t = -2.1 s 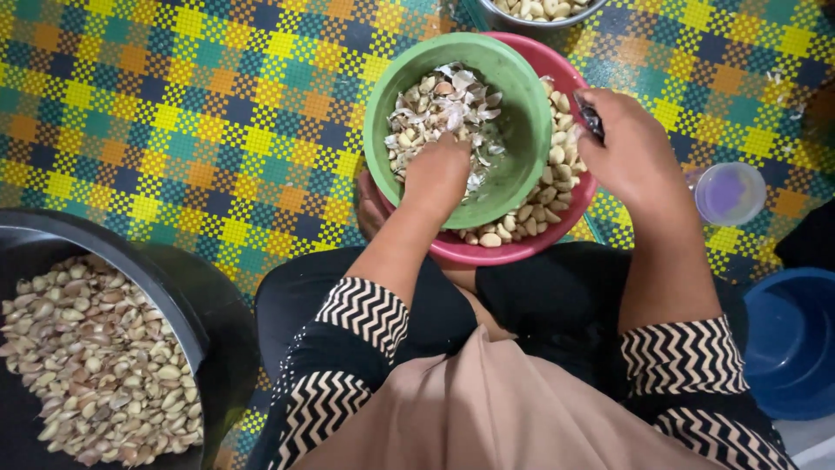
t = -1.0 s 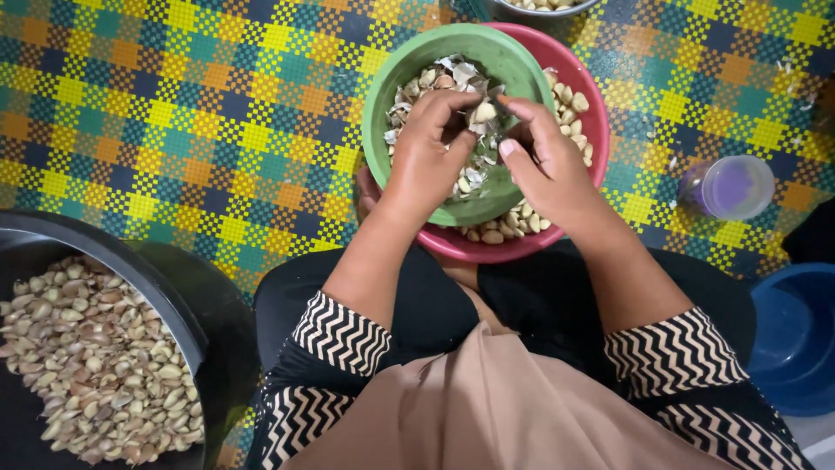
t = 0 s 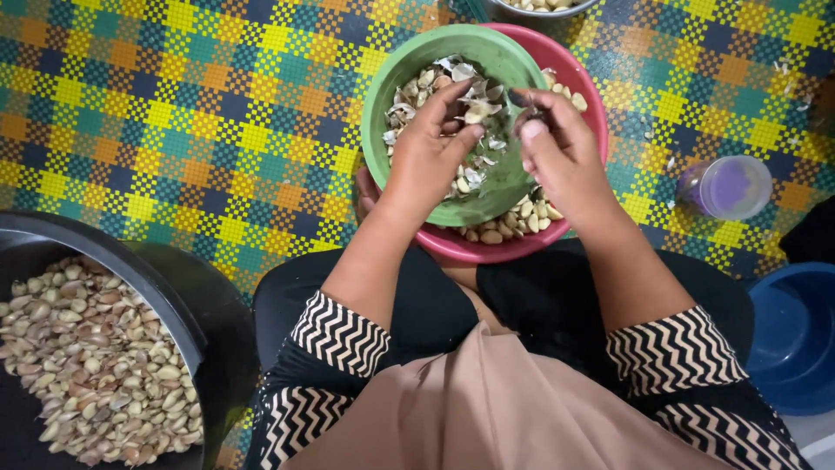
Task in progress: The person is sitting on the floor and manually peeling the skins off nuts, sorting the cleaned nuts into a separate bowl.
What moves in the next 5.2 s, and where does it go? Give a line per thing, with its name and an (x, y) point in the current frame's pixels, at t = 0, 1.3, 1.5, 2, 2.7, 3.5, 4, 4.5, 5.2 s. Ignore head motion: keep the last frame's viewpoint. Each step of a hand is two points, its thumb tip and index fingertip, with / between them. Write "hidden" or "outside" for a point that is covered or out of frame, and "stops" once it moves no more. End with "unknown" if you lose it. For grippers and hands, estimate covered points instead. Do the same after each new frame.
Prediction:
small knife with red handle: (530, 120) (543, 157) (554, 155) (527, 136) (514, 136) (519, 131) (555, 130) (550, 130) (522, 127)
pale clove-shaped nut: (478, 112) (509, 125) (526, 117) hidden hidden hidden hidden hidden hidden
left hand: (477, 136)/(469, 84) (492, 139)/(496, 126) (447, 132)/(462, 98) (477, 133)/(478, 107) (479, 127)/(472, 102) (480, 130)/(475, 99) (488, 162)/(492, 144) (456, 169)/(455, 172) (465, 127)/(468, 104)
right hand: (529, 128)/(519, 94) (521, 131)/(522, 99) (542, 119)/(536, 90) (532, 125)/(515, 91) (507, 148)/(499, 111) (528, 133)/(513, 109) (540, 140)/(537, 114) (544, 141)/(545, 109) (521, 138)/(510, 107)

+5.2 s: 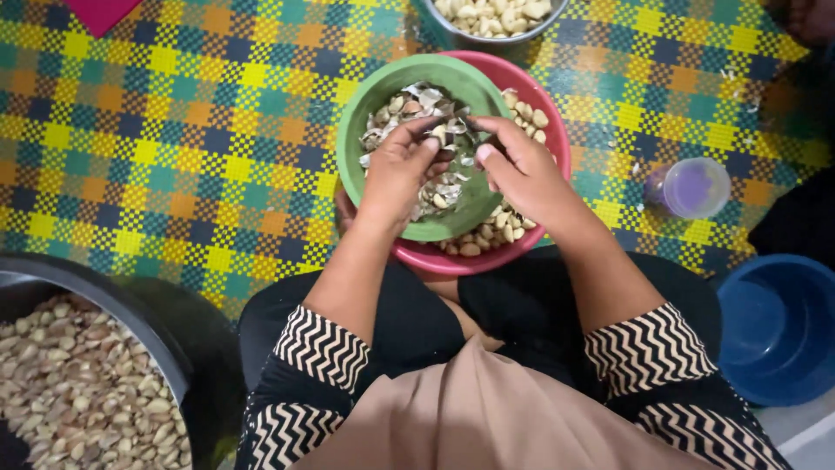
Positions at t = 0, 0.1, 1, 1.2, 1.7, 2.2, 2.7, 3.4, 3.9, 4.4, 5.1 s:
small knife with red handle: (485, 141) (477, 145) (528, 126) (550, 120) (512, 134) (482, 155) (478, 158) (479, 150) stops
left hand: (433, 144)/(435, 122) (439, 147)/(437, 123) (451, 188)/(459, 174) (436, 192)/(435, 189) (438, 153)/(449, 138) (451, 152)/(449, 128) (447, 147)/(439, 122) (442, 144)/(443, 120) (438, 141)/(440, 120) (437, 138)/(435, 117) (450, 149)/(441, 124)
right hand: (485, 151)/(472, 123) (477, 159)/(464, 125) (517, 141)/(509, 98) (544, 138)/(537, 103) (497, 148)/(488, 116) (484, 154)/(469, 119) (484, 155)/(467, 133) (477, 164)/(465, 128) (475, 165)/(462, 132) (472, 161)/(463, 128) (471, 169)/(461, 129)

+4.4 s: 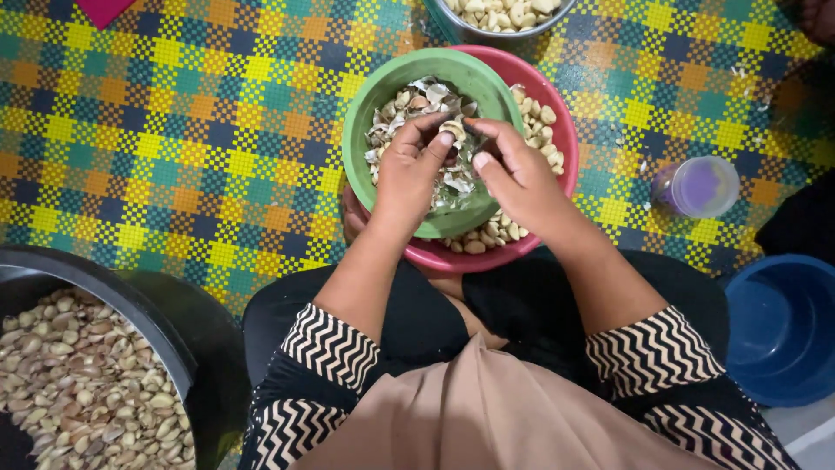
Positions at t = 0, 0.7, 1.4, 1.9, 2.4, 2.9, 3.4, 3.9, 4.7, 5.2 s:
small knife with red handle: (484, 146) (484, 148) (482, 147) (481, 145) (476, 150) (473, 154) (476, 152) (489, 147) (493, 152) (569, 88)
left hand: (445, 135)/(443, 113) (458, 146)/(450, 121) (458, 148)/(453, 128) (456, 148)/(450, 128) (443, 145)/(438, 123) (437, 136)/(442, 120) (437, 140)/(447, 128) (444, 146)/(444, 117) (461, 176)/(461, 120) (414, 165)/(406, 118)
right hand: (480, 158)/(472, 125) (479, 166)/(469, 126) (481, 161)/(467, 123) (482, 163)/(469, 124) (470, 169)/(458, 128) (469, 172)/(463, 134) (470, 171)/(463, 135) (496, 147)/(477, 123) (480, 166)/(476, 149) (558, 80)/(559, 63)

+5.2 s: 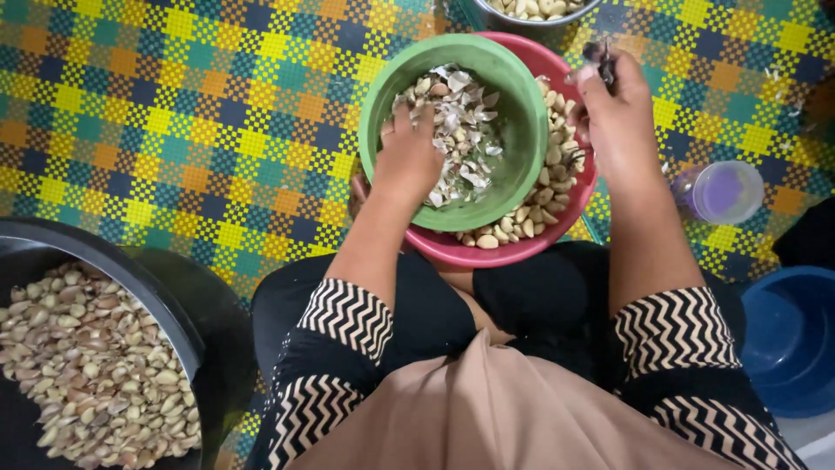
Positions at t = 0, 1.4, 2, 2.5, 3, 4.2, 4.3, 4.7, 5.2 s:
small knife with red handle: (599, 81) (565, 93) (554, 84) (542, 103) (491, 120) (483, 122) (484, 123) (490, 116) (503, 115)
pale clove-shaped nut: hidden hidden hidden hidden (447, 107) (463, 118) (464, 118) (460, 119) (450, 126)
left hand: (432, 153)/(426, 105) (441, 124)/(448, 107) (462, 117)/(469, 101) (466, 113)/(471, 84) (441, 116)/(438, 88) (465, 125)/(461, 101) (467, 127)/(462, 101) (452, 121)/(461, 101) (466, 134)/(447, 91)
right hand: (588, 72)/(590, 54) (552, 104)/(552, 79) (558, 101)/(547, 74) (543, 105)/(533, 87) (499, 132)/(486, 105) (491, 138)/(480, 108) (494, 138)/(482, 109) (498, 129)/(484, 103) (509, 122)/(494, 90)

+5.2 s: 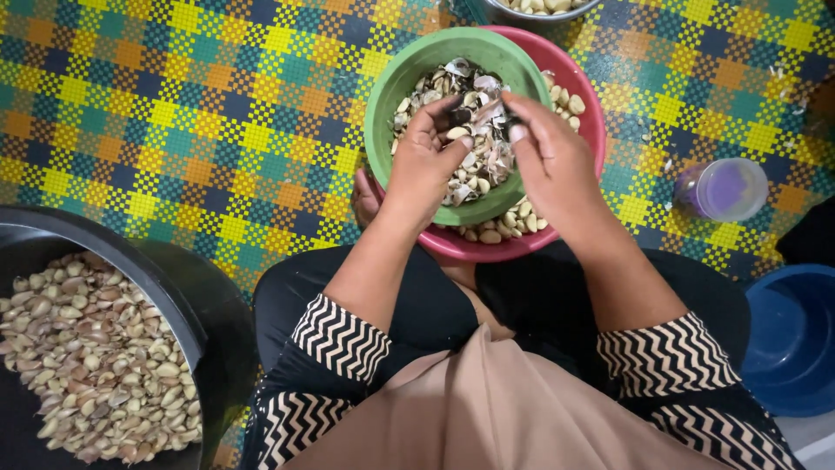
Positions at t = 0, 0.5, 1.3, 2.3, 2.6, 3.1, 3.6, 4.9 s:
small knife with red handle: (514, 127) (512, 125) (497, 137) (523, 129) (526, 136) (590, 98) (571, 110) (554, 148)
pale clove-shaped nut: (458, 133) (462, 122) (473, 123) (477, 126) (501, 139) hidden hidden hidden
left hand: (474, 143)/(455, 97) (461, 131)/(458, 94) (468, 136)/(467, 113) (471, 147)/(465, 96) (482, 165)/(486, 104) (442, 160)/(448, 154) (459, 149)/(461, 121) (476, 141)/(489, 120)
right hand: (520, 134)/(505, 100) (514, 140)/(504, 105) (503, 154)/(489, 113) (509, 142)/(505, 107) (505, 147)/(504, 119) (583, 110)/(586, 77) (560, 123)/(564, 89) (523, 142)/(534, 109)

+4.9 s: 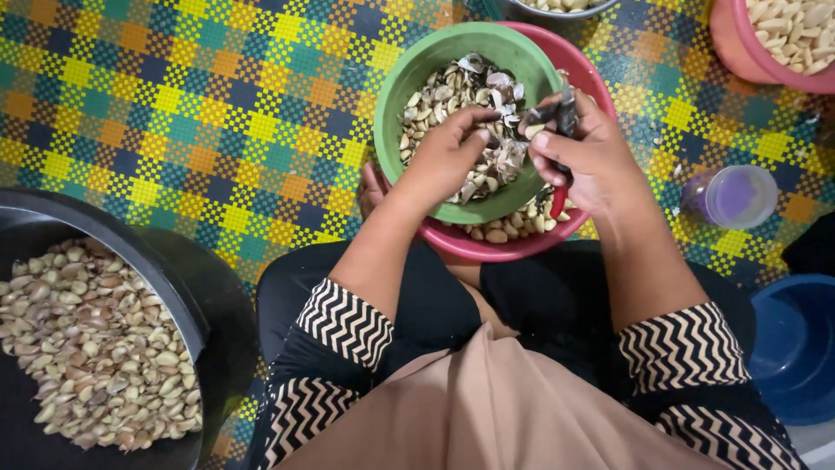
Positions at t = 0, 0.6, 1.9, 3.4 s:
small knife with red handle: (564, 146) (604, 116) (566, 114) (573, 94)
left hand: (485, 138)/(498, 118) (489, 182)/(489, 180) (492, 147)/(503, 119) (476, 146)/(483, 119)
right hand: (533, 139)/(545, 107) (595, 134)/(599, 116) (545, 125)/(544, 103) (577, 115)/(573, 93)

